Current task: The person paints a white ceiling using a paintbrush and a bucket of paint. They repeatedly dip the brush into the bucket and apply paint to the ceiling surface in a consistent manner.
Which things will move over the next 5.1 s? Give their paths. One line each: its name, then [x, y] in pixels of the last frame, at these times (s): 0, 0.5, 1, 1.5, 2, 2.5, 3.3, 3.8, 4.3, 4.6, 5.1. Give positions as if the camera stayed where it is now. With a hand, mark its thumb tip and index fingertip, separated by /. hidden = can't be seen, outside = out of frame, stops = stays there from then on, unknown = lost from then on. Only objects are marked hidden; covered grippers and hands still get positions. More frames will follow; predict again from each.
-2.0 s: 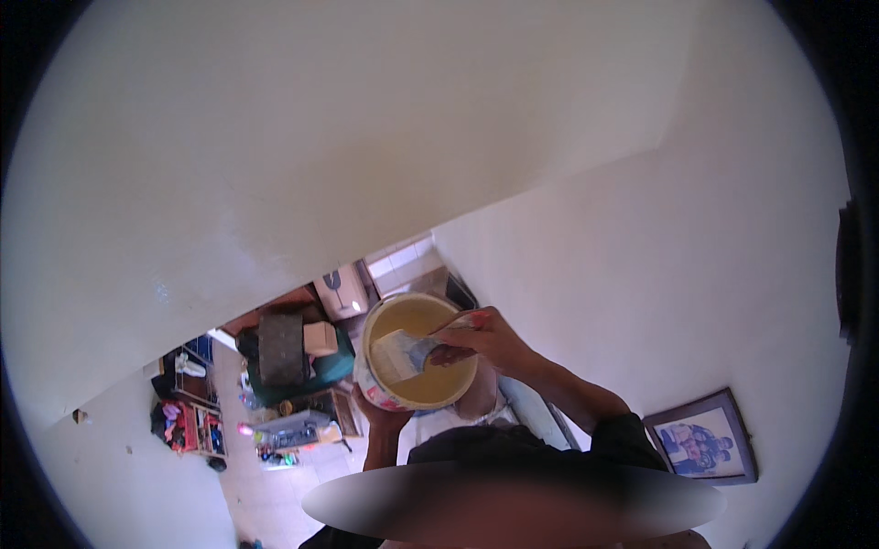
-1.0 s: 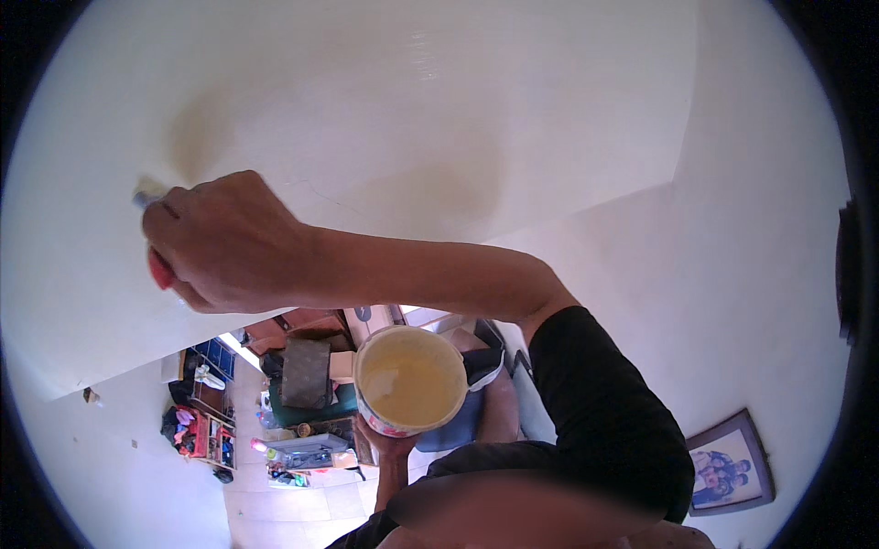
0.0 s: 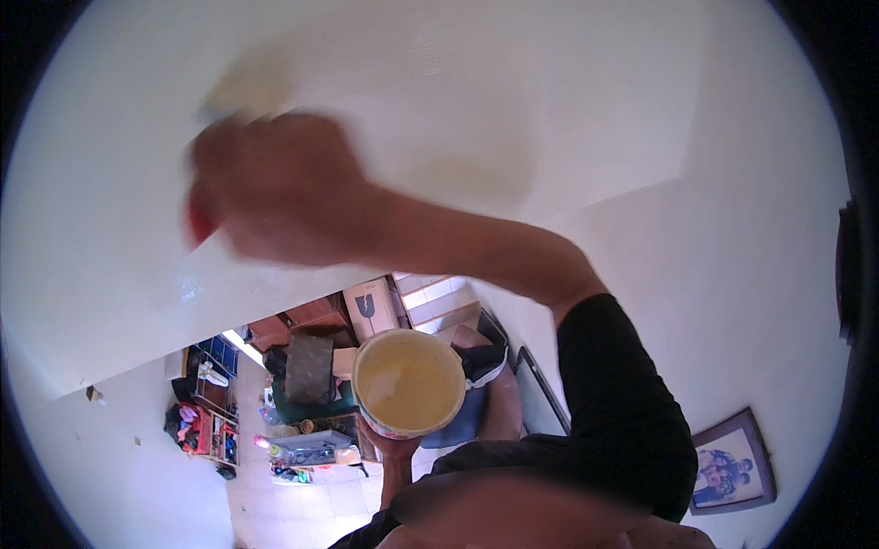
white paint bucket with red print: [408, 384] [422, 380] [437, 376] [460, 358] [460, 376] [474, 386] [431, 365] [425, 370] [421, 374] stops
paintbrush with red-tipped handle: [213, 144] [596, 48] [555, 278] [484, 363] [461, 353] [462, 370] [616, 95] [167, 224] [682, 98] [493, 119] [477, 114]
right hand: [224, 200]/[217, 183] [611, 40]/[602, 36] [580, 280]/[574, 261] [494, 372]/[491, 357] [473, 372]/[463, 354] [459, 381]/[450, 366] [617, 100]/[619, 85] [204, 259]/[191, 221] [690, 92]/[686, 88] [480, 132]/[489, 96] [485, 121]/[483, 106]

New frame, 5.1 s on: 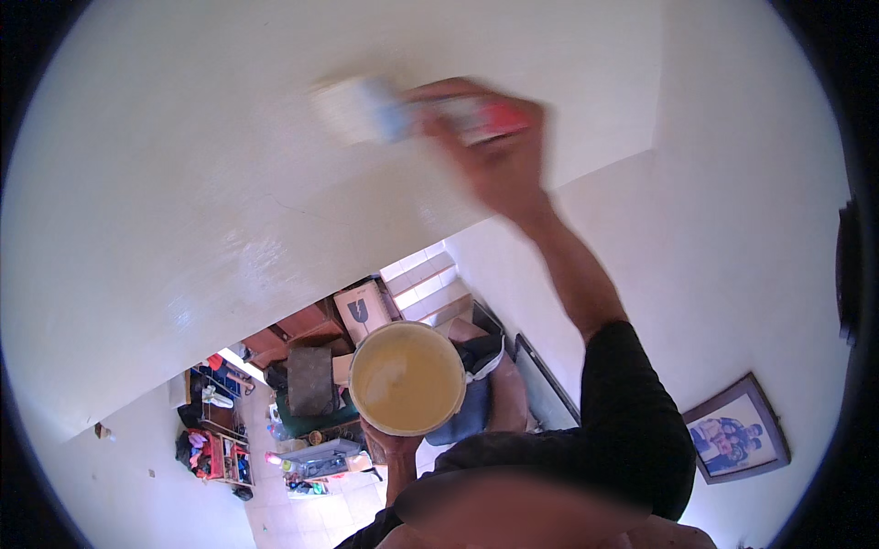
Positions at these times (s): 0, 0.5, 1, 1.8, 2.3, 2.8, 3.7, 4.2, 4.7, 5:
white paint bucket with red print: [407, 379] [409, 377] hidden hidden [449, 343] [464, 384] [450, 361] [428, 367] [404, 388] [403, 381]
paintbrush with red-tipped handle: [419, 113] [522, 104] [240, 213] [449, 361] [485, 352] [441, 352] [461, 343] [594, 127] [179, 300] [425, 131]
right hand: [427, 118]/[425, 104] [513, 120]/[519, 99] [258, 232]/[246, 199] [468, 367]/[455, 355] [489, 356]/[482, 345] [448, 362]/[439, 350] [476, 333]/[467, 334] [597, 138]/[598, 118] [218, 334]/[203, 305] [436, 129]/[429, 115]

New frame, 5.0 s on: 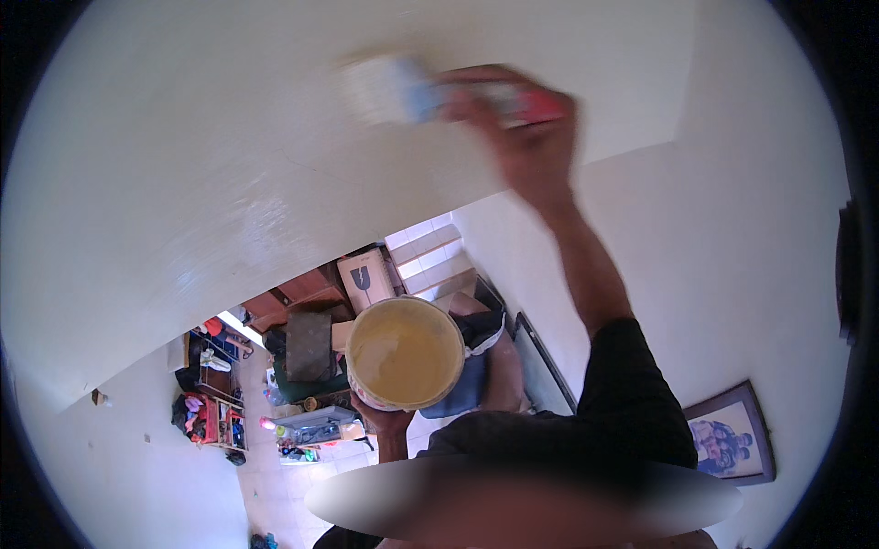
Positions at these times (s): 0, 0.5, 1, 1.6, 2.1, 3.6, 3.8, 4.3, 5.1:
white paint bucket with red print: [404, 354] [410, 357] [394, 361] [409, 357] [402, 355] [435, 358] [448, 353] [473, 345] hidden
paintbrush with red-tipped handle: [450, 96] [525, 122] [253, 217] [577, 86] [184, 217] [443, 359] [451, 353] [481, 339] [489, 339]
left hand: [354, 386]/[381, 355] [357, 390]/[384, 361] [348, 389]/[374, 358] [355, 387]/[379, 353] [353, 390]/[380, 359] [384, 369]/[413, 350] [395, 364]/[423, 347] [405, 353]/[434, 337] unknown
right hand: [462, 95]/[456, 80] [520, 136]/[523, 111] [277, 252]/[263, 218] [572, 99]/[581, 84] [210, 258]/[212, 231] [460, 374]/[446, 361] [465, 365]/[454, 352] [494, 359]/[485, 341] [503, 355]/[497, 337]

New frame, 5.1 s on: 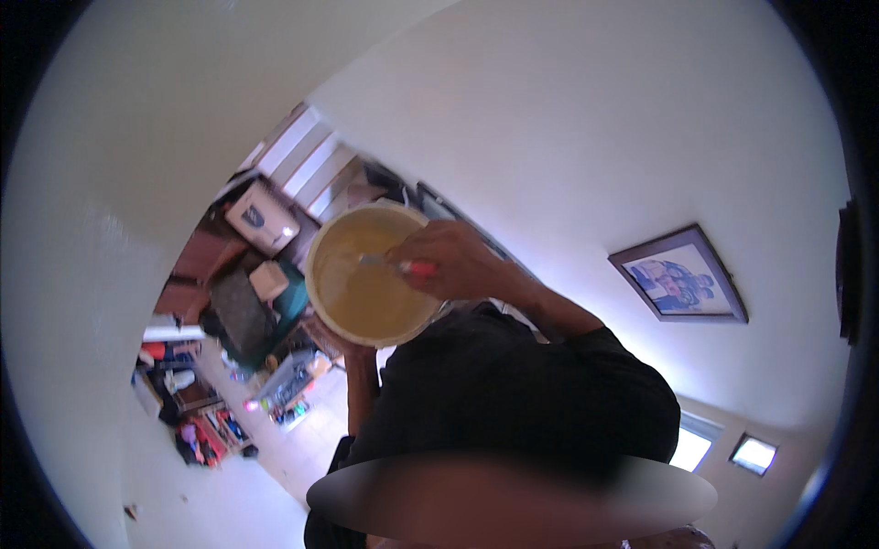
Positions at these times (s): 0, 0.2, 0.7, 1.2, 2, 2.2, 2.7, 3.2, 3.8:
paintbrush with red-tipped handle: [387, 264] [419, 237] [416, 234] [415, 244] [407, 248] [403, 257] [386, 259] [396, 253] [379, 247]
right hand: [410, 274]/[395, 258] [432, 242]/[420, 228] [441, 213]/[428, 216] [430, 229]/[420, 228] [409, 244]/[405, 243] [403, 248]/[401, 251] [386, 244]/[384, 248] [394, 236]/[395, 235] [372, 225]/[374, 229]

